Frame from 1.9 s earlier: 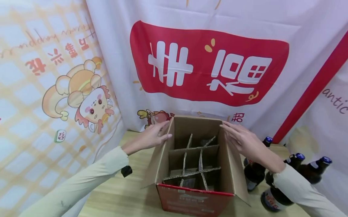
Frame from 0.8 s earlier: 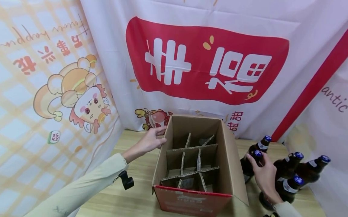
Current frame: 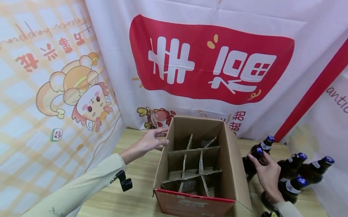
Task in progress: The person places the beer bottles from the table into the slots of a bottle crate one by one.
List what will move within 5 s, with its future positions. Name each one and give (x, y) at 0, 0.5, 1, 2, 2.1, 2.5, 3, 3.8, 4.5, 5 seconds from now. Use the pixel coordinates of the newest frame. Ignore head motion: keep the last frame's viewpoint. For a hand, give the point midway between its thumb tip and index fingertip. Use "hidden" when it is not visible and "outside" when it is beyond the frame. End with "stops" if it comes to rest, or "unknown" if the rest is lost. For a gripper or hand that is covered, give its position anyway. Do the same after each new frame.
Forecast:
dark beer bottle with blue cap: (251, 165) (258, 155) (253, 129) (195, 122) (191, 123) (182, 128) (179, 140) (178, 143) stops
right hand: (250, 152) (260, 137) (260, 107) (195, 100) (191, 103) (181, 109) (176, 130) (179, 129) (221, 118) (254, 142)

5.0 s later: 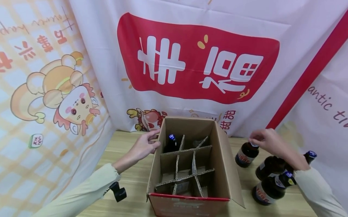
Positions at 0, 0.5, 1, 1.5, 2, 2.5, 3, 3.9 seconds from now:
dark beer bottle with blue cap: (271, 189) (271, 187) (248, 170) (243, 164) (244, 163) (248, 161) (253, 153) (234, 123)
right hand: (245, 141) (275, 176) (250, 160) (246, 153) (248, 150) (253, 140) (260, 128) (243, 97)

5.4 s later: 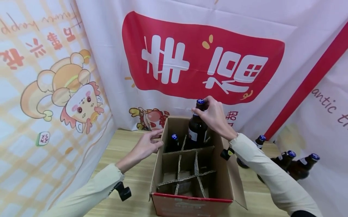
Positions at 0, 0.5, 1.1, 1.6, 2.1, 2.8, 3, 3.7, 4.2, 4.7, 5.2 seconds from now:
dark beer bottle with blue cap: (197, 127) (194, 132) (194, 140) stops
right hand: (194, 106) (191, 113) (189, 136) (192, 132) (197, 127) (212, 119) (220, 119) (249, 131) (257, 136) (253, 137) (250, 139)

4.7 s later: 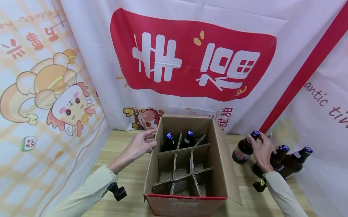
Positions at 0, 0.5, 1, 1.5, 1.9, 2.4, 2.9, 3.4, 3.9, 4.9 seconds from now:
dark beer bottle with blue cap: (244, 149) (243, 149) (242, 149) (241, 149) (243, 142) (244, 134) (234, 126) (216, 124) (192, 135) (161, 153)
right hand: (248, 134) (245, 136) (244, 135) (244, 134) (248, 123) (253, 109) (242, 96) (222, 93) (196, 106) (161, 129)

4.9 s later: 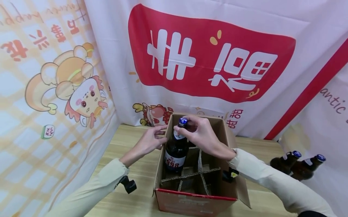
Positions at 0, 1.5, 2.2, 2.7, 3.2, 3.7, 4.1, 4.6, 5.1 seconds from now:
dark beer bottle with blue cap: (177, 149) (173, 162) (173, 169) stops
right hand: (175, 126) (169, 148) (169, 161) (174, 153) (182, 140) (202, 130) (226, 126) (252, 129) (273, 142)

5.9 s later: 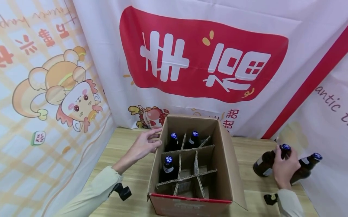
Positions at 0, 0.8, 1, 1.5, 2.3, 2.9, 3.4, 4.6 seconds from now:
dark beer bottle with blue cap: (269, 163) (270, 163) (270, 164) (263, 164) (257, 155) (255, 150) (253, 131) (202, 150)
right hand: (279, 145) (276, 147) (276, 148) (270, 145) (265, 127) (266, 109) (262, 94) (204, 121)

